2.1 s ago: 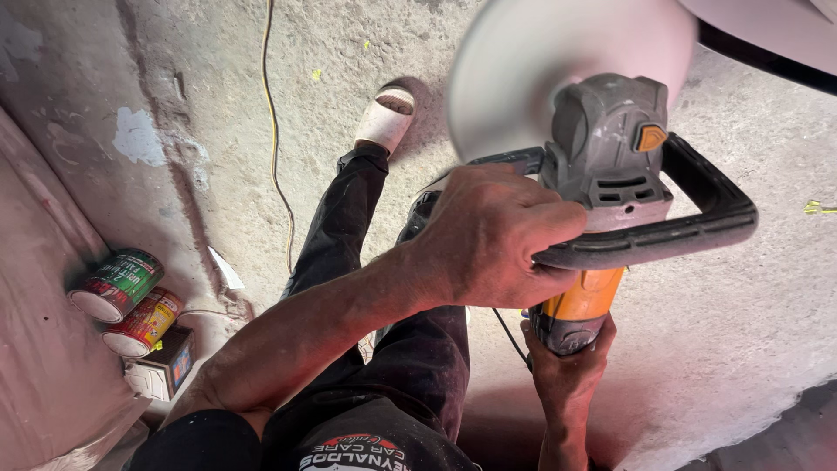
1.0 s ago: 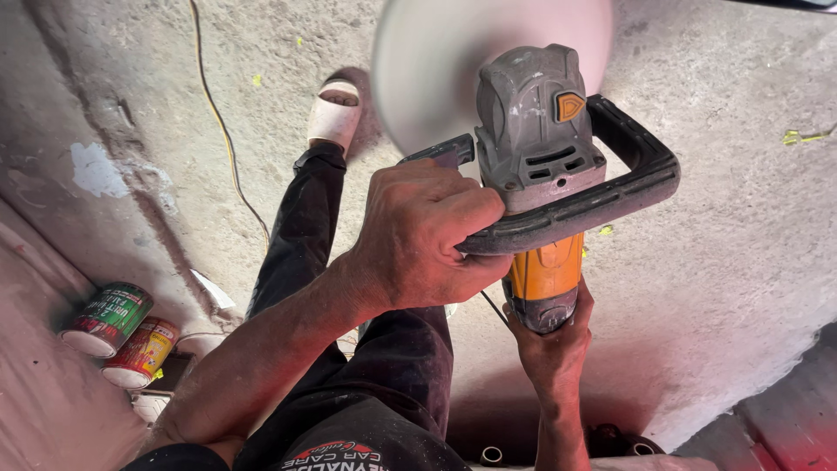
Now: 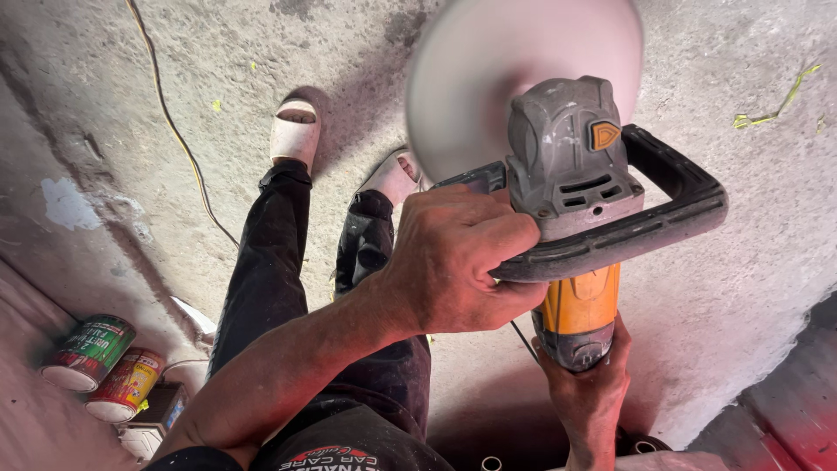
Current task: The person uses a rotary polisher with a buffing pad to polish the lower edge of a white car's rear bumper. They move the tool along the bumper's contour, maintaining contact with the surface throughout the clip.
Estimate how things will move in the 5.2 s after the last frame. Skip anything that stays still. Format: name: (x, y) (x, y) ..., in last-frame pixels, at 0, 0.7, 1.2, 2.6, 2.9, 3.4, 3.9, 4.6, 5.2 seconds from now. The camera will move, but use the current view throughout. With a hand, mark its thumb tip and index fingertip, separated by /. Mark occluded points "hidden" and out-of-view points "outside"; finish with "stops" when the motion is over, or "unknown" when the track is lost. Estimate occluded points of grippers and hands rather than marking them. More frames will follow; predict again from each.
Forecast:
orange and gray rotary polisher with buffing pad: (575, 183) (666, 191) (690, 197) (255, 70) (337, 119) (465, 171) (269, 96) (374, 91) (425, 68)
left hand: (536, 265)/(506, 257) (648, 279)/(616, 267) (685, 300)/(672, 267) (132, 121)/(66, 115) (248, 178)/(210, 177) (391, 239)/(354, 228) (184, 165)/(154, 159) (310, 182)/(295, 162) (358, 155)/(340, 155)
right hand: (536, 342)/(608, 306) (614, 375)/(701, 336) (612, 372)/(694, 351) (323, 265)/(392, 215) (382, 288)/(447, 245) (434, 307)/(496, 286) (342, 258)/(397, 212) (412, 168)/(454, 151) (424, 138)/(473, 123)

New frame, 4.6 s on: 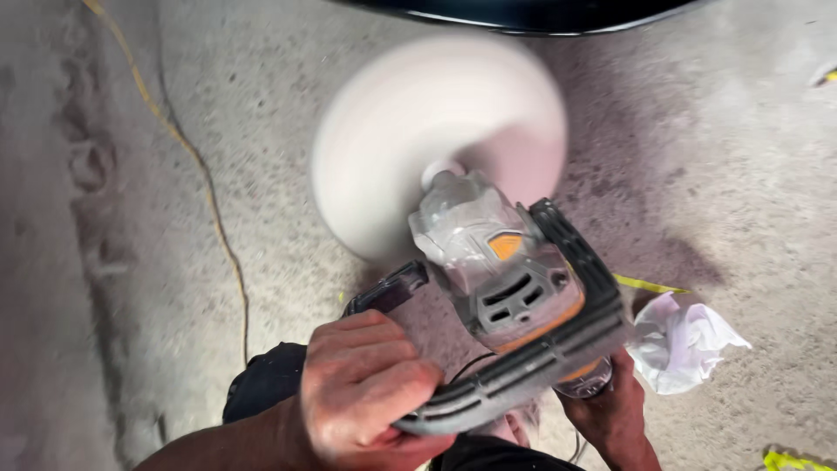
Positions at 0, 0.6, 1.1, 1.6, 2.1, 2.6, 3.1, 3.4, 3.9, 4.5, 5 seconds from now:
orange and gray rotary polisher with buffing pad: (494, 277) (564, 225) (648, 200) (764, 150) (824, 127) (612, 192) (763, 140) (776, 140) (787, 139) (834, 134) (768, 148)
left hand: (450, 421)/(425, 385) (523, 352)/(501, 356) (642, 332)/(629, 326) (812, 302)/(818, 280) outside (643, 338)/(645, 319) (829, 274)/(829, 247) outside/(822, 216) outside/(825, 213) outside outside/(814, 235)
right hand: (553, 379)/(609, 341) (561, 331)/(630, 292) (577, 315)/(645, 286) (596, 286)/(658, 264) (615, 278)/(676, 259) (541, 313)/(591, 278) (597, 291)/(656, 270) (617, 295)/(688, 271) (634, 302)/(695, 280) (648, 302)/(710, 280) (630, 316)/(688, 289)

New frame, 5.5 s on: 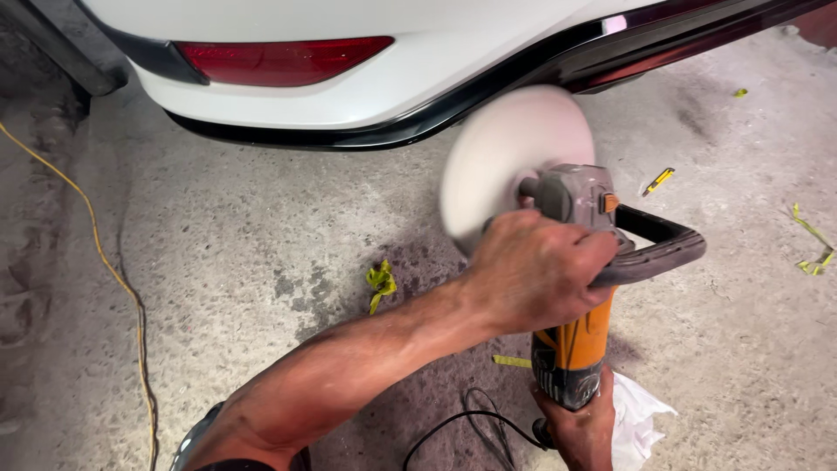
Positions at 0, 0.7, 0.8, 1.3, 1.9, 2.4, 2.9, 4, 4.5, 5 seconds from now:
orange and gray rotary polisher with buffing pad: (578, 225) (489, 276) (503, 268) (504, 252) (591, 211) (604, 199) (639, 189) (459, 256) (376, 240) (341, 263)
left hand: (607, 273)/(584, 268) (478, 370)/(455, 347) (491, 369)/(463, 343) (497, 343)/(478, 324) (625, 262)/(601, 250) (655, 247)/(625, 228) (695, 221)/(669, 211) (456, 336)/(452, 291) (352, 311)/(322, 291) (281, 349)/(242, 340)
right hand: (536, 386)/(581, 358) (503, 424)/(550, 374) (508, 418)/(558, 372) (501, 408)/(553, 367) (555, 380)/(606, 346) (562, 364)/(612, 333) (571, 350)/(617, 328) (489, 416)/(527, 370) (452, 392)/(491, 332) (434, 402)/(468, 333)

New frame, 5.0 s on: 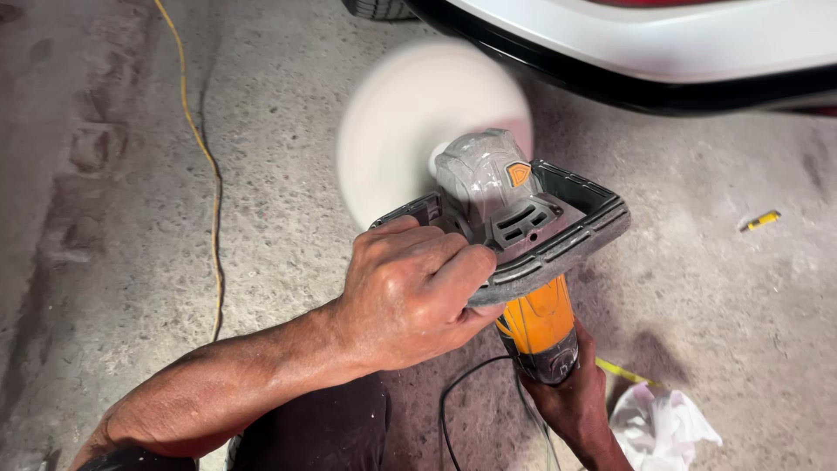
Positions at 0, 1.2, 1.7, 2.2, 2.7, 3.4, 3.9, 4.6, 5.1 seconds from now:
orange and gray rotary polisher with buffing pad: (502, 212) (565, 233) (459, 194) (535, 244) (549, 244) (503, 231) (623, 264) (545, 227) (443, 187)
left hand: (488, 293)/(472, 275) (544, 324)/(509, 311) (413, 264)/(393, 247) (504, 319)/(483, 304) (512, 308)/(486, 306) (459, 298)/(454, 283) (624, 353)/(615, 331) (501, 293)/(479, 296) (376, 246)/(357, 237)
right hand: (518, 367)/(571, 314) (556, 382)/(613, 342) (517, 348)/(573, 288) (554, 391)/(619, 346) (559, 381)/(631, 340) (534, 378)/(598, 324) (565, 394)/(639, 370) (547, 359)/(616, 325) (514, 339)/(565, 273)

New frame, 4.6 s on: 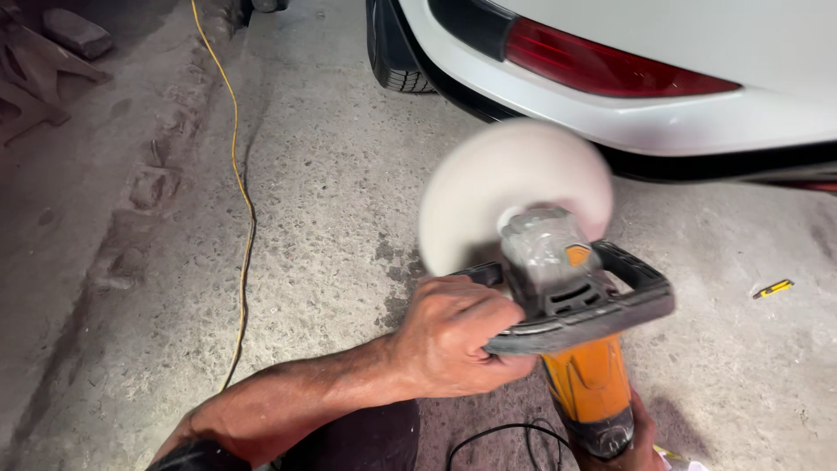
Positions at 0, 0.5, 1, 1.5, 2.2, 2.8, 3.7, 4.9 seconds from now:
orange and gray rotary polisher with buffing pad: (558, 281) (466, 240) (554, 296) (686, 358) (622, 403) (720, 362) outside (757, 332)
left hand: (519, 335)/(499, 336) (410, 287)/(395, 277) (520, 349)/(511, 337) (692, 414)/(668, 394) (740, 395)/(700, 359) outside outside outside
right hand: (562, 417)/(631, 384) (529, 391)/(579, 327) (562, 449)/(634, 401) outside outside outside outside outside

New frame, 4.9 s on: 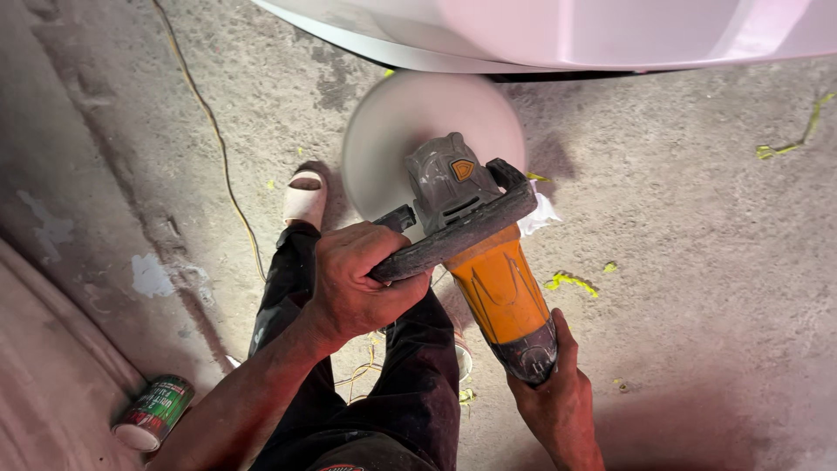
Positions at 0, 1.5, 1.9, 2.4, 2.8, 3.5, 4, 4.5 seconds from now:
orange and gray rotary polisher with buffing pad: (458, 203) (676, 216) (706, 221) (776, 217) (647, 224) (787, 218) (641, 216) (514, 200)
left hand: (427, 263)/(403, 260) (698, 283)/(679, 269) (755, 293)/(738, 270) outside/(832, 252) (686, 296)/(669, 283) outside (646, 290)/(618, 273) (468, 263)/(441, 253)
right hand: (510, 367)/(562, 312) (627, 392)/(695, 349) (635, 399)/(703, 361) (665, 391)/(739, 368) (616, 399)/(678, 353) (676, 389)/(743, 368) (607, 386)/(682, 342) (535, 367)/(599, 318)

